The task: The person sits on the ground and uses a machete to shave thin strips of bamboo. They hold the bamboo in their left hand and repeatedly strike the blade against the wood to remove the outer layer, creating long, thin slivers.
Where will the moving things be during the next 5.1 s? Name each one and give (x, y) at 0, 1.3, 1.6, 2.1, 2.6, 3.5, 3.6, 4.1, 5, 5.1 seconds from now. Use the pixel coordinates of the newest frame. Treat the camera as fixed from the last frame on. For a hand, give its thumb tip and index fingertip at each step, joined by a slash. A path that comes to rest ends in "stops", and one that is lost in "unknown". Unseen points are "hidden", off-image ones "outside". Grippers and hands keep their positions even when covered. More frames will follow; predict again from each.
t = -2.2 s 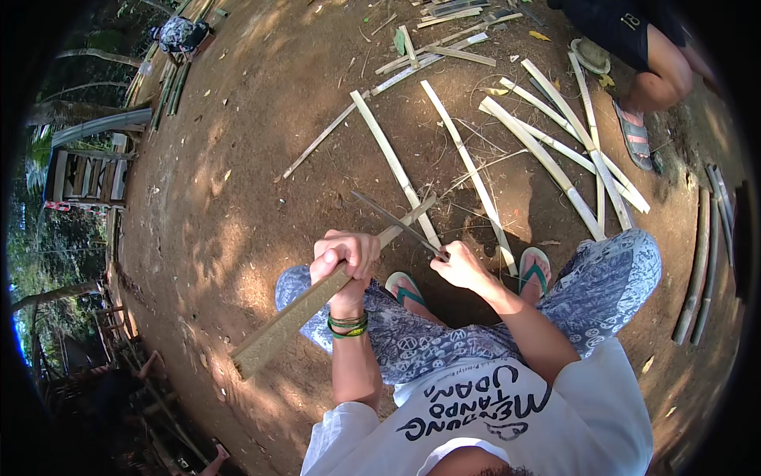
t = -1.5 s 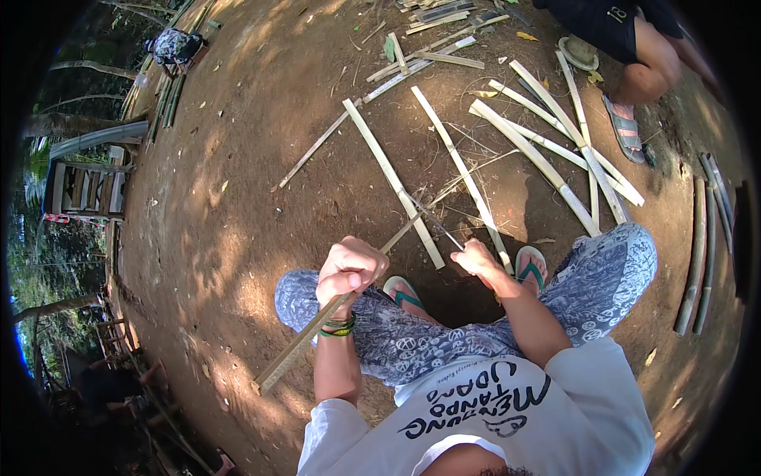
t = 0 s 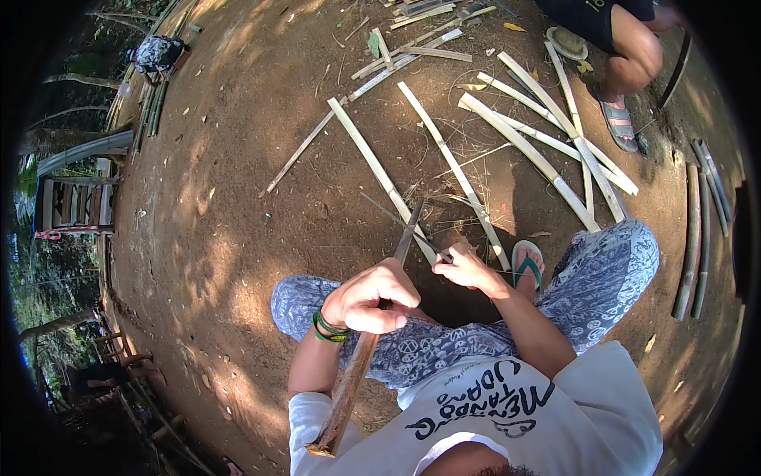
machete: (414, 232) (435, 220) (449, 224) (391, 230) (405, 229) (440, 234) (435, 231) (448, 236) (465, 229) (464, 226)
short bamboo strip: (383, 303) (375, 297) (369, 302) (312, 241) (312, 238) (305, 238) (303, 240) (255, 208) (343, 187) (347, 187)
left hand: (399, 324)/(381, 306) (387, 322)/(369, 301) (383, 324)/(366, 304) (242, 285)/(290, 255) (270, 271)/(295, 239) (263, 274)/(297, 240) (258, 284)/(297, 246) (185, 269)/(188, 246) (340, 229)/(352, 220) (346, 232)/(357, 222)
right hand: (435, 271)/(444, 271) (445, 246)/(457, 252) (459, 245)/(469, 254) (405, 270)/(412, 274) (413, 266)/(421, 273) (443, 250)/(450, 261) (442, 251)/(450, 260) (447, 256)/(457, 259) (462, 252)/(469, 258) (463, 251)/(469, 258)

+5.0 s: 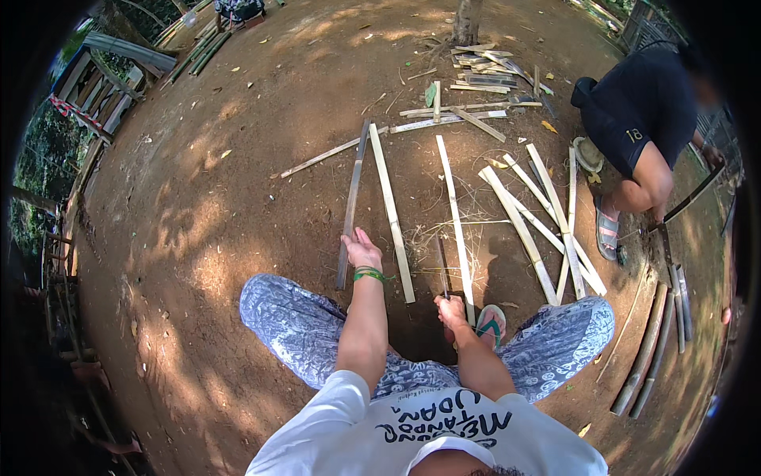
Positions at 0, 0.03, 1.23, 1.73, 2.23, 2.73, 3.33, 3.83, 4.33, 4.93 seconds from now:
machete: (445, 280) (445, 277) (469, 242) (470, 247) (472, 236) (466, 245) (467, 271) (477, 275) (475, 279) (466, 275)
short bamboo strip: (352, 202) (356, 204) (215, 174) (263, 242) (265, 227) (265, 227) (265, 227) (265, 227) (269, 221) (261, 225)
long bamboo strip: (457, 223) (457, 223) (447, 180) (429, 175) (442, 158) (387, 115) (230, 144) (257, 241) (264, 228) (255, 228)
left hand: (337, 236)/(349, 234) (341, 241)/(353, 237) (208, 211)/(216, 200) (295, 253)/(311, 253) (433, 216)/(421, 204) (416, 163)/(408, 144) (243, 140)/(237, 157) (283, 267)/(279, 275) (292, 267)/(276, 271) (293, 271)/(281, 269)
right hand: (436, 299)/(440, 307) (436, 299)/(440, 307) (468, 273)/(476, 268) (468, 272)/(473, 272) (450, 261)/(457, 261) (455, 270)/(465, 269) (454, 294)/(475, 276) (465, 302)/(482, 286) (463, 307)/(479, 292) (461, 304)/(478, 291)

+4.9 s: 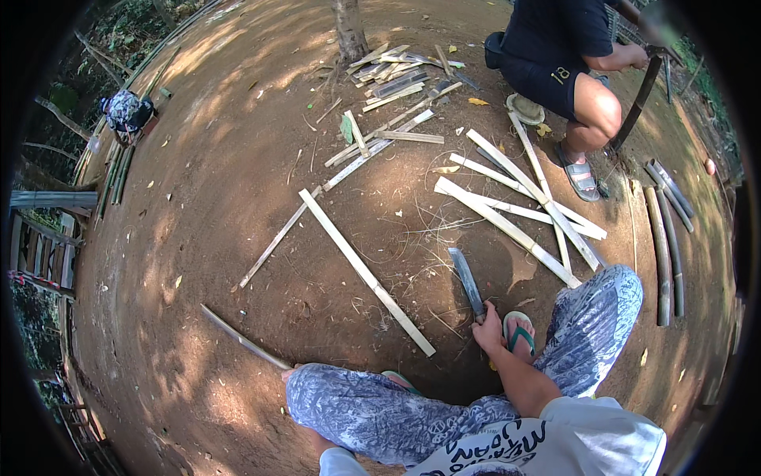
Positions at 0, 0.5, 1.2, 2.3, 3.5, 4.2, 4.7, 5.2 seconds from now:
machete: (472, 294) (478, 296) (476, 293) (506, 200) (499, 272) (488, 278) (485, 281) (474, 301)
short bamboo strip: (251, 344) (292, 278) (292, 284) (321, 316) stops
long bamboo strip: (247, 345) (288, 281) (288, 286) (317, 320) stops
wide pale bamboo strip: (364, 271) (364, 271) (364, 271) (370, 273) (367, 277) (412, 337) (425, 355) (437, 386)
left hand: (304, 369)/(292, 373) (327, 336)/(310, 337) (325, 338)/(308, 344) (372, 271)/(359, 277) (403, 351)/(387, 333) (449, 404)/(415, 399) (453, 464)/(413, 443) outside
right hand: (480, 324)/(491, 303) (479, 325)/(488, 304) (480, 323)/(489, 305) (499, 252)/(497, 253) (502, 304)/(507, 306) (493, 312)/(499, 312) (491, 314)/(502, 319) (486, 361)/(485, 362)

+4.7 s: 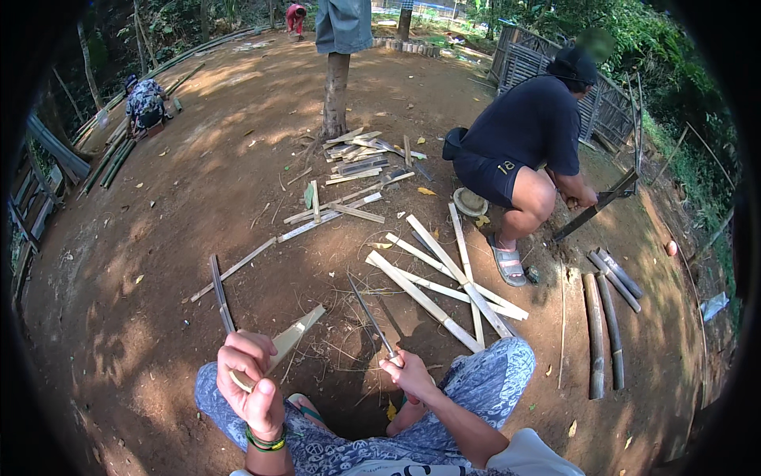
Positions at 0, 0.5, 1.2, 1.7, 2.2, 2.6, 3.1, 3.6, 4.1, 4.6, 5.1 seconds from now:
machete: (380, 334) (350, 334) (295, 360) (291, 355) (338, 349) (306, 354) (313, 350) (317, 347) (305, 353) (318, 348) (314, 333)
wide pale bamboo strip: (285, 342) (287, 356) (289, 372) (285, 371) (290, 369) (285, 370) (296, 374) (296, 375) (290, 380) (285, 375) (264, 365)
left hand: (264, 384)/(252, 376) (208, 362)/(237, 378) (209, 389)/(244, 398) (210, 394)/(245, 397) (216, 398)/(247, 401) (197, 392)/(230, 399) (212, 412)/(243, 415) (216, 414)/(245, 415) (206, 414)/(234, 415) (191, 408)/(221, 410) (170, 376)/(206, 385)
right hand: (382, 362)/(394, 369) (354, 385)/(356, 387) (330, 387)/(338, 387) (326, 391)/(335, 393) (347, 374)/(360, 384) (332, 387)/(339, 390) (337, 380)/(353, 390) (336, 368)/(349, 370) (340, 372)/(356, 377) (346, 363)/(359, 369) (323, 365)/(331, 379)

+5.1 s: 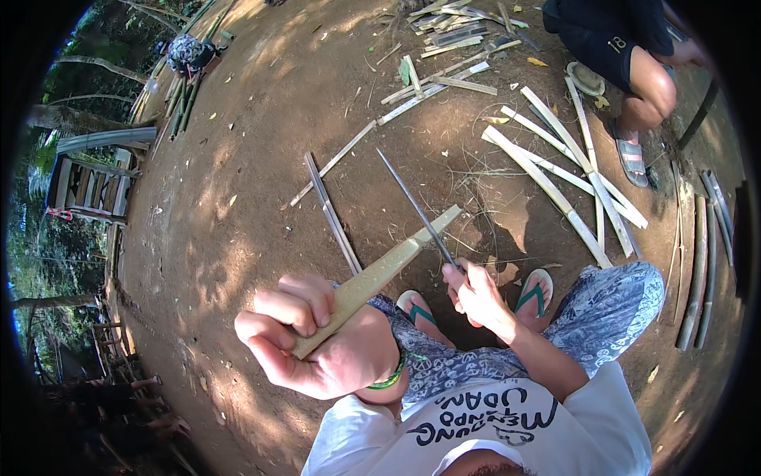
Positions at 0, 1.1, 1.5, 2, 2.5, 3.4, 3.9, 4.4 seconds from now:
machete: (432, 230) (445, 220) (426, 244) (400, 272) (451, 243) (442, 246) (468, 237) (465, 227)
wide pale bamboo strip: (375, 276) (398, 264) (401, 276) (373, 299) (399, 316) (403, 295) (398, 291) (375, 306)
left hand: (245, 350)/(296, 346) (260, 335)/(310, 341) (238, 357)/(292, 367) (233, 358)/(280, 365) (274, 395)/(316, 395) (267, 390)/(311, 386) (258, 372)/(304, 373) (279, 376)/(322, 374)
right hand: (444, 269)/(451, 283) (463, 243)/(473, 257) (450, 272)/(458, 286) (439, 298)/(449, 297) (466, 265)/(479, 282) (464, 261)/(475, 272) (481, 250)/(493, 264) (486, 241)/(499, 252)

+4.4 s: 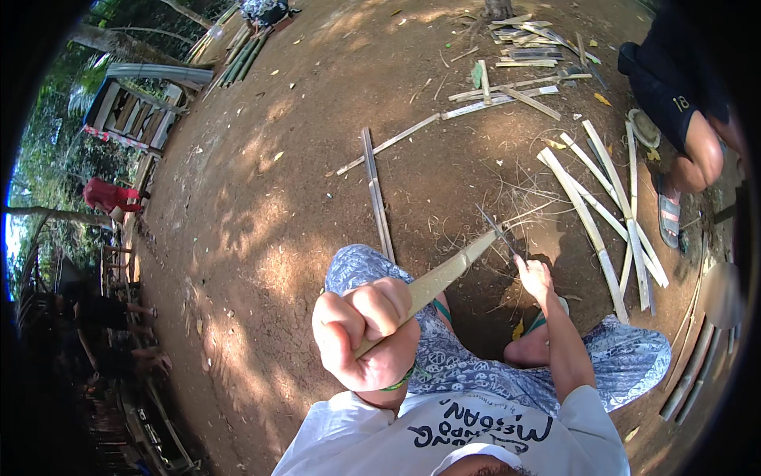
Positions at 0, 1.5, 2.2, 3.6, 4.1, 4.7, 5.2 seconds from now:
machete: (504, 239) (504, 246) (421, 271) (419, 283) (426, 289) (442, 289) (460, 300)
wide pale bamboo strip: (434, 282) (414, 274) (463, 282) (472, 309) (467, 312) (486, 330) (456, 307)
left hand: (316, 330)/(357, 339) (290, 331)/(321, 325) (334, 376)/(350, 342) (361, 390)/(379, 363) (359, 396)/(385, 375) (398, 427)/(411, 385) (516, 227)/(522, 145)
right hand: (520, 258)/(529, 273) (510, 262)/(515, 282) (484, 349)/(468, 360) (467, 343)/(472, 345) (469, 350)/(481, 350) (485, 346)/(497, 347) (491, 340)/(503, 336)

